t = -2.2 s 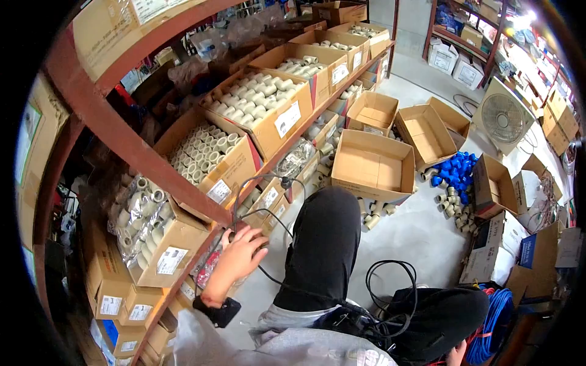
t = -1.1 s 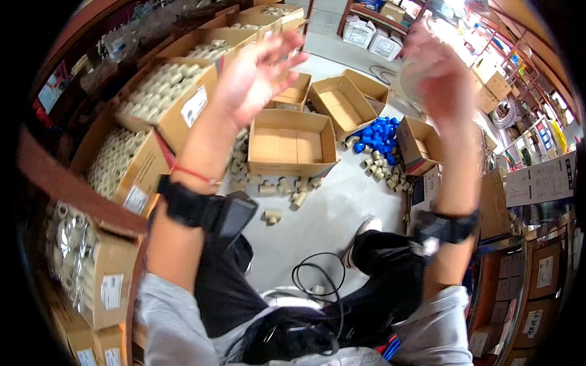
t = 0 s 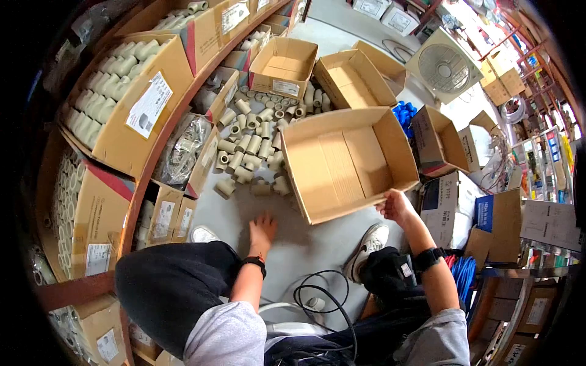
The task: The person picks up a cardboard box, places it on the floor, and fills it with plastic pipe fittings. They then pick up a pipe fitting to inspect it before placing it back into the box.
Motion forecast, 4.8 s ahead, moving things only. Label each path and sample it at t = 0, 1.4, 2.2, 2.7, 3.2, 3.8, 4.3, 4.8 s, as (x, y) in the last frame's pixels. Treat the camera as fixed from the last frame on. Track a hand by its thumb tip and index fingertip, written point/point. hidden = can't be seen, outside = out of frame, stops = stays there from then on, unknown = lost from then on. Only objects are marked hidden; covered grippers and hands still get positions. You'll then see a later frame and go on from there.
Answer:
open cardboard box: (348, 163) (305, 233) (302, 235) (314, 238) (318, 240) (317, 240) (314, 249) (310, 254)
beige tee pipe fitting: hidden (282, 244) (269, 268) (279, 273) (281, 272) (281, 272) (273, 274) (268, 279)
left hand: (267, 226)/(270, 219) (289, 236)/(281, 240) (239, 213)/(238, 213) (255, 221)/(255, 215) (261, 227)/(262, 212) (261, 225)/(263, 212) (259, 223)/(267, 213) (253, 227)/(264, 218)
right hand: (385, 192)/(380, 200) (296, 255)/(298, 237) (274, 271)/(274, 262) (285, 273)/(285, 270) (292, 268)/(285, 261) (291, 269)/(285, 263) (280, 281)/(276, 266) (271, 290)/(271, 275)

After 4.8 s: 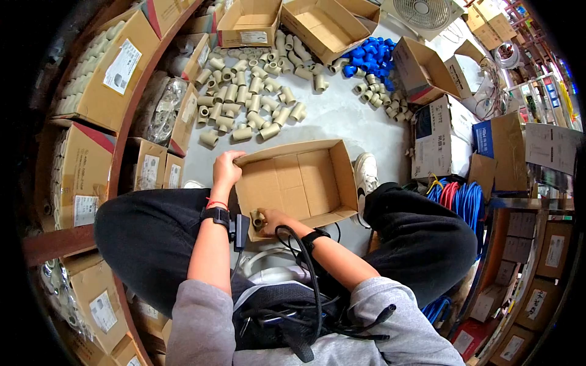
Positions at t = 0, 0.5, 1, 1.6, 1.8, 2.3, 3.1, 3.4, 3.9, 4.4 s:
beige tee pipe fitting: (258, 221) (260, 220) (255, 224) (253, 198) (260, 181) (254, 172) (248, 173) stops
left hand: (233, 164)/(243, 153) (238, 164)/(249, 155) (237, 159)/(240, 158) (234, 150)/(235, 153) (236, 155)/(237, 157) (237, 161)/(236, 158) stops
right hand: (262, 231)/(261, 217) (270, 229)/(265, 210) (262, 225)/(257, 214) (260, 204)/(259, 195) (265, 187)/(268, 177) (261, 174)/(263, 169) (256, 178)/(260, 169) (255, 181)/(260, 173) (259, 177)/(260, 174) (258, 180)/(258, 178)

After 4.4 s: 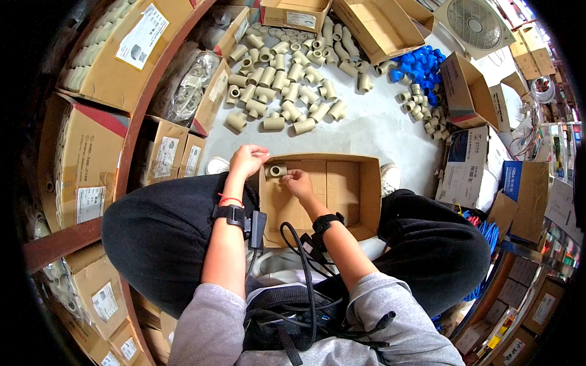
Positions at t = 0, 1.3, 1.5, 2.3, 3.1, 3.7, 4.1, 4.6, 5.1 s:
beige tee pipe fitting: (276, 171) (272, 184) (272, 210) (273, 223) stops
beige tee pipe fitting: (304, 125) (304, 125) (304, 125) (304, 125) (304, 125) (304, 125) (302, 125) (310, 129) (310, 169)
right hand: (284, 177)/(284, 174) (275, 192)/(281, 176) (278, 212)/(275, 201) (277, 225)/(276, 212) (278, 210)/(287, 206) (317, 117)/(318, 119) (317, 119)/(314, 121) (324, 123)/(317, 117) (321, 170)/(310, 172)

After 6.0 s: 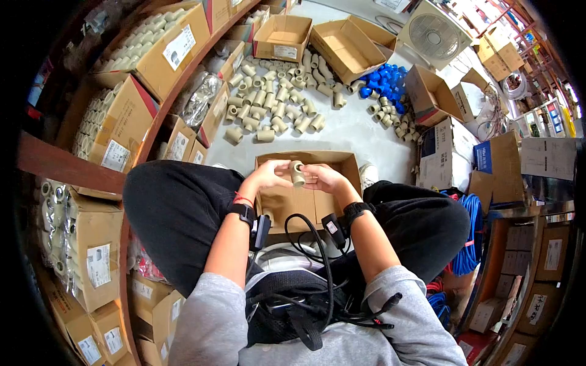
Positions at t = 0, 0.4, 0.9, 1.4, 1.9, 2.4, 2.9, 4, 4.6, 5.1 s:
beige tee pipe fitting: (297, 173) (285, 183) (266, 196) stops
beige tee pipe fitting: (266, 135) (266, 135) (266, 135) (266, 135) (266, 135) (266, 135) (266, 135) (300, 138) (311, 147) (292, 160)
left hand: (291, 186)/(291, 161) (252, 160)/(244, 156) (255, 163)/(251, 165) (255, 164)/(251, 165) (255, 163)/(252, 165) (263, 126)/(263, 129) (255, 127)/(256, 136) (292, 118)/(297, 133) (287, 138)/(287, 150) (284, 153)/(291, 168)
right hand: (303, 168)/(300, 171) (284, 184)/(288, 178) (263, 201)/(267, 187) (265, 200)/(267, 188) (266, 203)/(268, 190) (303, 126)/(296, 128) (277, 123)/(275, 129) (301, 127)/(306, 135) (314, 158)/(318, 142) (299, 176)/(296, 150)

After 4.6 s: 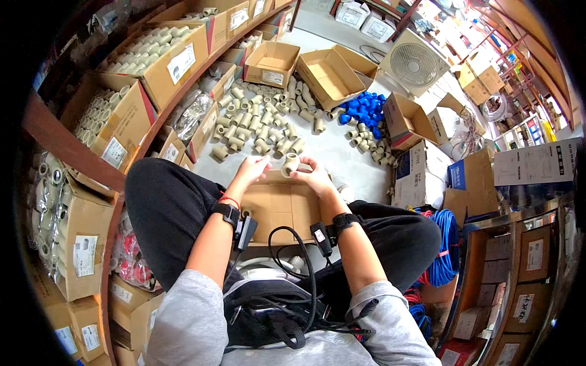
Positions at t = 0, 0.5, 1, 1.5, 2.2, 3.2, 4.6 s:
beige tee pipe fitting: (290, 166) (273, 177) (263, 177) (263, 194) (247, 192) stops
left hand: (269, 156)/(269, 167) (266, 169)/(271, 184) (259, 174)/(262, 179) (239, 179)/(235, 180) (239, 178)/(235, 180) (239, 178)/(237, 179) (237, 177)/(232, 180)
right hand: (293, 174)/(297, 160) (279, 190)/(277, 167) (268, 180)/(268, 174) (265, 194)/(268, 191) (248, 193)/(255, 187) (249, 198)/(249, 187) (264, 185)/(269, 189)

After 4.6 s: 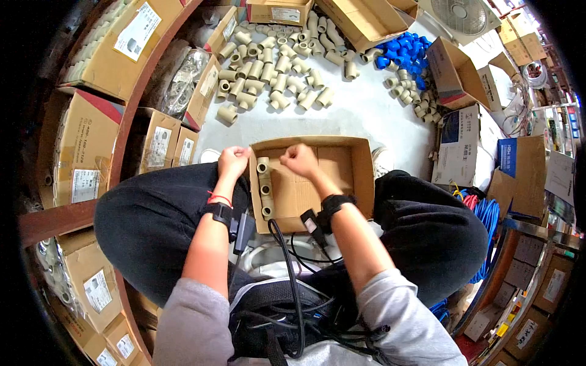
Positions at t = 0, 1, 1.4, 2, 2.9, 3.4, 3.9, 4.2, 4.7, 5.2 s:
beige tee pipe fitting: (279, 100) (279, 100) (281, 108) (287, 128) (285, 186) (285, 207) (280, 207) stops
left hand: (248, 148)/(242, 152) (277, 99)/(275, 92) (276, 97)/(278, 96) (282, 116)/(281, 112) (282, 185)/(282, 167) (282, 202)/(287, 192) (282, 184)/(282, 176) (283, 183)/(283, 175) stops
right hand: (283, 157)/(289, 162) (294, 99)/(286, 107) (294, 107)/(291, 112) (297, 123)/(297, 128) (285, 189)/(298, 192) (288, 207)/(295, 208) (288, 207)/(291, 210) (284, 209)/(288, 206) (277, 211)/(284, 197) (279, 211)/(281, 196)

